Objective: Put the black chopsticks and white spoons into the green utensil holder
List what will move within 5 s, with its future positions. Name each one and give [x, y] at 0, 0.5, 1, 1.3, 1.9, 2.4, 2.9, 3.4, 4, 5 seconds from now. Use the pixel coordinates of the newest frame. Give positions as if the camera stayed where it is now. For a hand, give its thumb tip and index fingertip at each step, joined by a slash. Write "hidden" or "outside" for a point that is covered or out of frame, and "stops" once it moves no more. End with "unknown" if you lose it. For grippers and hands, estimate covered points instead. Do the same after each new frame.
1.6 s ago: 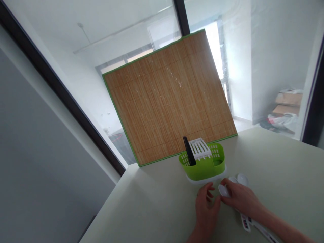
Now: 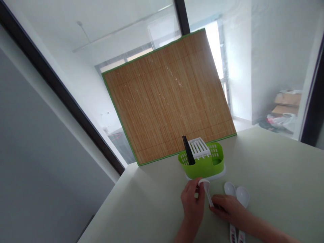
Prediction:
white plastic spoon: [207, 191] [181, 148] [186, 154] stops
white plastic spoon: [231, 201] [231, 201] [231, 201] [231, 201] [231, 201] [218, 192] [212, 191] [212, 193] [175, 154] [184, 156]
left hand: [200, 184]/[202, 181] [175, 140]/[175, 139] [182, 147]/[181, 149] [181, 150]/[179, 149] [223, 182]/[220, 174] [213, 177]/[214, 178] [205, 184]/[206, 183] [208, 192]/[208, 188] [174, 155]/[175, 155] [183, 162]/[182, 158]
right hand: [212, 208]/[216, 213] [217, 212]/[211, 212] [217, 213]/[212, 214] [217, 214]/[212, 215] [226, 179]/[224, 180] [220, 184]/[217, 174] [213, 202]/[217, 207] [212, 203]/[215, 207] [217, 196]/[211, 193] [224, 182]/[223, 184]

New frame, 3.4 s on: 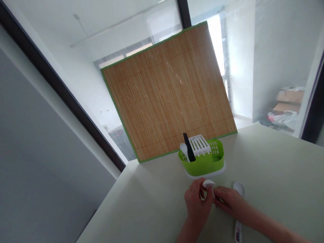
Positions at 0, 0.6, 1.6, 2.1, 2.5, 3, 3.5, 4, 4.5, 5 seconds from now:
white plastic spoon: [212, 189] [175, 150] [184, 153] stops
white plastic spoon: [238, 202] [238, 202] [238, 202] [239, 205] [236, 202] [224, 191] [214, 190] [214, 190] [214, 190] [176, 152]
left hand: [208, 188]/[208, 184] [175, 152]/[175, 152] [183, 158]/[182, 155] [239, 222]/[233, 222] [240, 226]/[234, 223] [230, 210]/[226, 206] [218, 197]/[218, 202] [217, 196]/[219, 202] [209, 191]/[208, 187] [170, 152]/[170, 150]
right hand: [212, 198]/[215, 202] [217, 192]/[211, 189] [224, 179]/[223, 180] [233, 179]/[241, 183] [233, 186]/[231, 185] [226, 175]/[223, 172] [215, 192]/[214, 195] [216, 191]/[215, 195] [215, 192]/[215, 197] [216, 190]/[212, 191]

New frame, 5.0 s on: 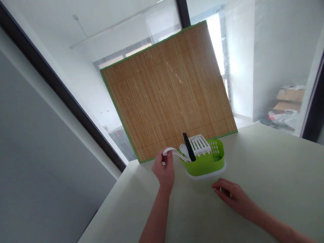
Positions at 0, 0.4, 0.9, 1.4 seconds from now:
white plastic spoon: [176, 152] [181, 150] [182, 151] [183, 152]
left hand: [171, 152]/[170, 150] [176, 147]/[174, 145] stops

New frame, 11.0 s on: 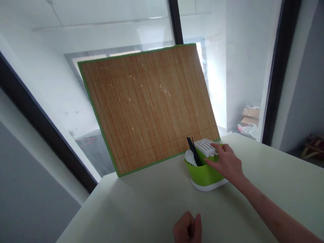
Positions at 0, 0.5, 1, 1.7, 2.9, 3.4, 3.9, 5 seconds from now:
white plastic spoon: [191, 158] [191, 158] [191, 158] [198, 161] hidden hidden hidden hidden
white plastic spoon: [190, 159] [190, 159] [190, 159] [197, 162] hidden hidden hidden hidden
white plastic spoon: [189, 161] [189, 161] [189, 161] [196, 163] hidden hidden hidden hidden
left hand: [196, 214]/[191, 235] [196, 209]/[193, 205] [187, 164]/[179, 154] [194, 163]/[193, 163] unknown
right hand: [207, 158]/[213, 145] [211, 168]/[216, 152] [214, 203]/[205, 201] [207, 205]/[202, 207] [206, 213]/[200, 213] [208, 208]/[203, 211] [207, 211]/[202, 213] [203, 215]/[196, 214]

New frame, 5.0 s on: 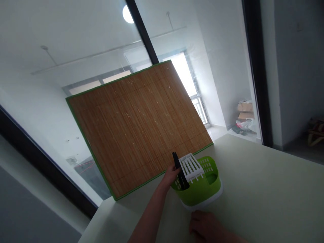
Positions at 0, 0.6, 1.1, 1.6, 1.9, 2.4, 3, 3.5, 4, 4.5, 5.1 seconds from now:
green utensil holder: [197, 184] [197, 184] [197, 184] [197, 184] [197, 184] [197, 184] [197, 184] [200, 183] [148, 192] [117, 209] [116, 208]
bunch of black chopsticks: [181, 172] [178, 173] [152, 169] [93, 225] outside outside outside stops
left hand: [183, 167]/[184, 165] [178, 164]/[179, 164] [142, 155]/[146, 159] [100, 214]/[101, 224] outside outside [144, 218]/[144, 207] [195, 195]/[189, 192] [137, 201]/[133, 200] [100, 222]/[99, 218] [128, 213]/[128, 208]
right hand: [199, 234]/[191, 234] [199, 235]/[193, 236] [199, 235]/[193, 236] [202, 234]/[196, 239] [202, 234]/[198, 240] [201, 231]/[199, 238] outside outside stops

